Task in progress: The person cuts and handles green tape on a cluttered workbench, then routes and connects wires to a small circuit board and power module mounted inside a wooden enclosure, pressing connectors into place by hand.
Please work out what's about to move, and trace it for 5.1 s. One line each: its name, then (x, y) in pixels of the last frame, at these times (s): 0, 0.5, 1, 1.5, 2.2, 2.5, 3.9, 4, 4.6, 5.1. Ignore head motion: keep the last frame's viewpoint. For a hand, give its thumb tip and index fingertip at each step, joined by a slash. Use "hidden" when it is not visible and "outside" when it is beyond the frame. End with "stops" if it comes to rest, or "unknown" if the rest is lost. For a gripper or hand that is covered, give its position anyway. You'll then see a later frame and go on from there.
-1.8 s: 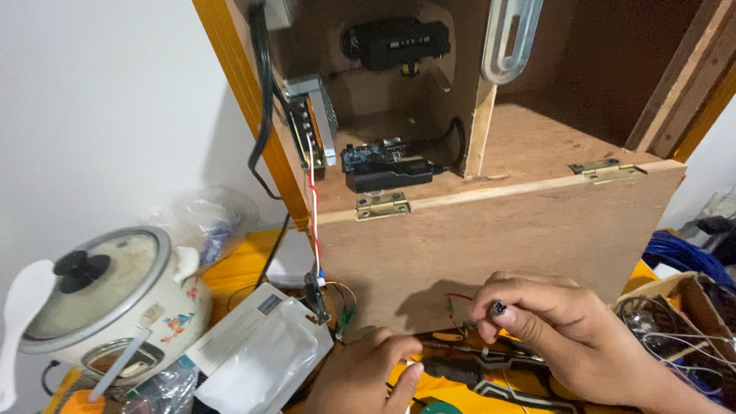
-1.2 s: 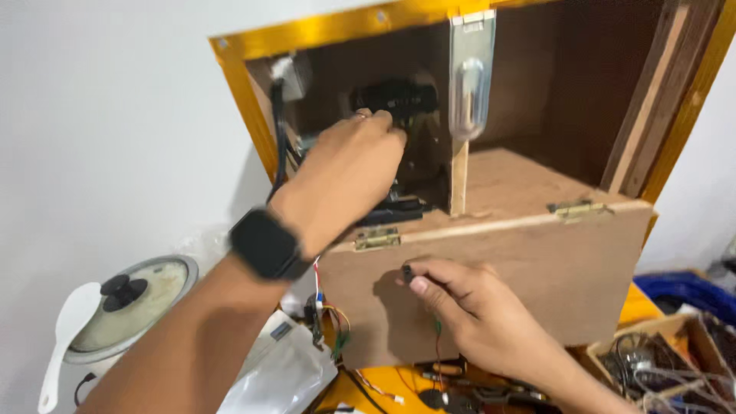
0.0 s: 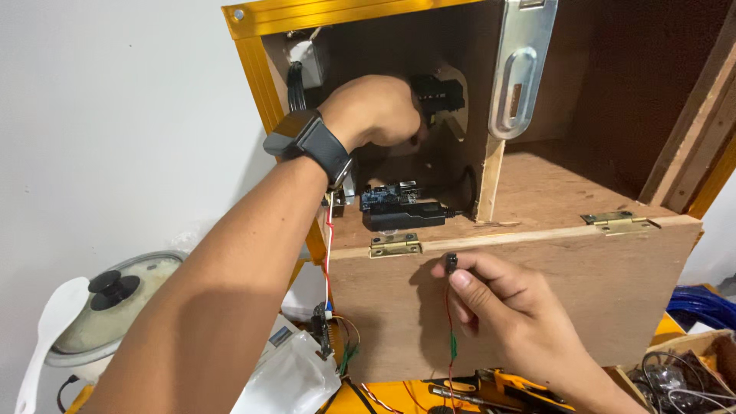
red connector wire with green tape: (452, 344) (452, 352) (460, 350) (457, 328) (397, 282) (398, 277) (401, 270) stops
left hand: (402, 123)/(394, 125) (409, 135)/(422, 143) (410, 133)/(417, 139) (418, 137)/(421, 142) (419, 116)/(423, 130) (420, 114)/(424, 120) (421, 118)/(412, 120) stops
right hand: (458, 279)/(437, 280) (464, 271)/(437, 268) (462, 271)/(437, 269) (467, 266)/(453, 256) (417, 173)/(417, 184) (412, 164)/(419, 188) (416, 156)/(422, 194) (411, 158)/(418, 189) (415, 153)/(419, 181) (412, 153)/(424, 171)

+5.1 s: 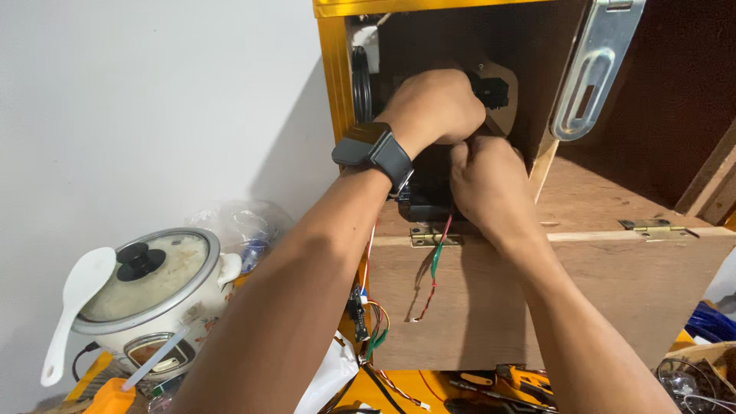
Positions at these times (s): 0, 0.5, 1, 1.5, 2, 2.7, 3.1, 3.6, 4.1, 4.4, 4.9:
red connector wire with green tape: (436, 260) (434, 261) (440, 254) (446, 257) (443, 257) (446, 256) (463, 252) (547, 222) (457, 271) (469, 250) (486, 228)
left hand: (464, 109)/(454, 113) (462, 107)/(454, 114) (459, 106)/(448, 111) (440, 116)/(436, 121) (442, 107)/(434, 115) (449, 114)/(448, 109) (460, 110)/(452, 106) (469, 135)/(470, 148) (373, 305)/(391, 292) (346, 300)/(372, 288) (342, 329)/(373, 293)
right hand: (458, 142)/(465, 162) (457, 145)/(463, 162) (459, 152)/(454, 168) (457, 145)/(450, 169) (459, 144)/(453, 172) (458, 141)/(454, 172) (455, 137)/(449, 165) (517, 237)/(514, 220) (493, 344)/(454, 319) (470, 322)/(465, 302) (463, 299)/(472, 282)

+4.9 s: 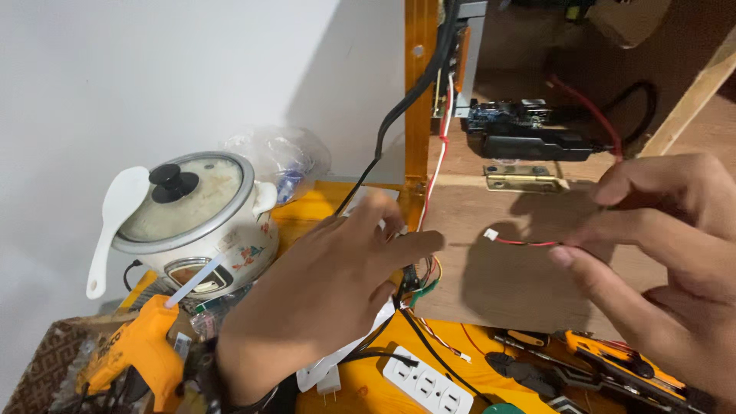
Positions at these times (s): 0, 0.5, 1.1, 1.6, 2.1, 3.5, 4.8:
red connector wire with green tape: (615, 167) (563, 200) (577, 196) (599, 194) (598, 191) (577, 190) (565, 130)
small circuit board with blue terminal and wire harness: (409, 277) (431, 284) (471, 274) (484, 261) (499, 268) (497, 261) (582, 209)
left hand: (392, 280)/(435, 242) (431, 292)/(441, 270) (469, 303)/(482, 263) (468, 273)/(494, 240) (482, 280)/(496, 231) (492, 272)/(497, 240) (474, 230)/(501, 181)
right hand: (557, 260)/(577, 240) (546, 261)/(540, 232) (561, 264)/(565, 236) (557, 278)/(559, 254) (562, 289)/(560, 275) (515, 292)/(520, 282) (543, 252)/(588, 193)

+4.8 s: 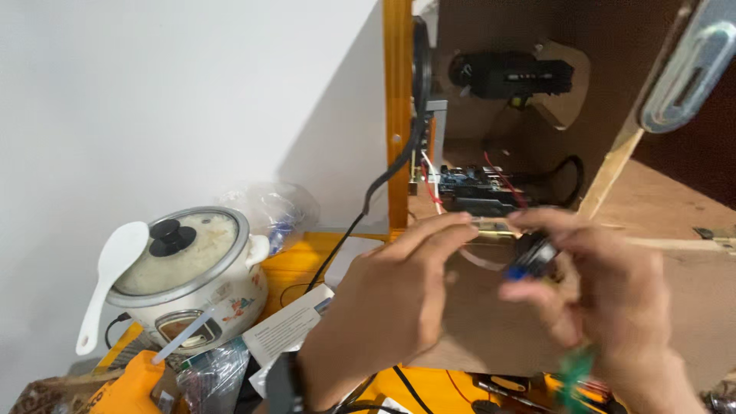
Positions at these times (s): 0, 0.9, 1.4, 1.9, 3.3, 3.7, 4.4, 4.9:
small circuit board with blue terminal and wire harness: (530, 255) (487, 140) (474, 146) (452, 154) (445, 159) (445, 160) (448, 164) (446, 166)
left hand: (446, 275)/(465, 235) (422, 161)/(417, 149) (425, 187)/(424, 163) stops
right hand: (504, 292)/(534, 243) (494, 166)/(492, 128) (492, 162)/(484, 140) (475, 164)/(467, 147) (475, 170)/(459, 154) (472, 171)/(462, 159) (479, 174)/(468, 161) (475, 174)/(453, 160)

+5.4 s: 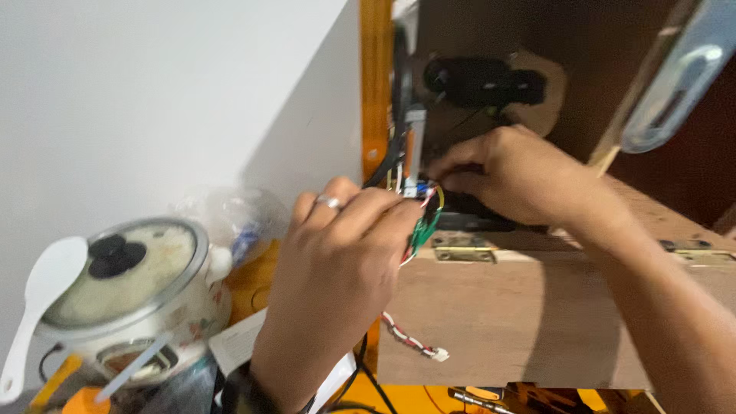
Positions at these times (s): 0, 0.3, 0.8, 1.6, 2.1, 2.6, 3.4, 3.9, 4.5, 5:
thin black twisted wire: hidden hidden hidden hidden hidden hidden hidden hidden (548, 315) (530, 291)
white plastic pouch: (336, 377) (336, 377) (336, 377) hidden hidden (321, 346) (301, 319) (311, 358) stops
left hand: (410, 230)/(413, 211) (402, 234)/(400, 213) (402, 223)/(400, 211) (412, 249)/(393, 206) (361, 312)/(344, 310) (312, 363)/(305, 345) (325, 368)/(329, 361) (411, 410)/(408, 398) (535, 320)/(532, 307) (516, 289)/(514, 277)
right hand: (448, 180)/(433, 168) (451, 182)/(443, 156) (438, 187)/(434, 174) (530, 233)/(527, 195) (419, 413)/(412, 392) outside outside outside/(453, 405) (568, 332)/(564, 307) (561, 308)/(550, 292)

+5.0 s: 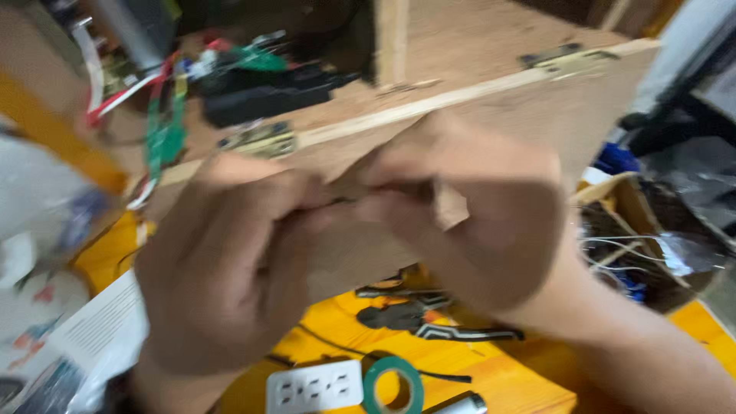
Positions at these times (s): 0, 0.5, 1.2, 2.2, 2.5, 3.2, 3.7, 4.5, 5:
thin black twisted wire: (342, 201) (283, 277) (299, 264) (355, 235) (345, 243) (342, 253) (337, 263) (350, 263) (357, 262)
left hand: (327, 204)/(314, 189) (261, 282)/(257, 274) (291, 237)/(279, 242) (324, 265)/(310, 235) (324, 268)/(310, 249) (297, 257)/(289, 240) (272, 264)/(266, 261) (301, 294)/(307, 272) (318, 279)/(271, 334)
right hand: (385, 213)/(368, 195) (379, 340)/(338, 309) (356, 271)/(361, 298) (403, 215)/(403, 236) (386, 264)/(375, 220) (406, 257)/(416, 298) (403, 284)/(423, 300) (388, 274)/(389, 253) (424, 282)/(411, 282)

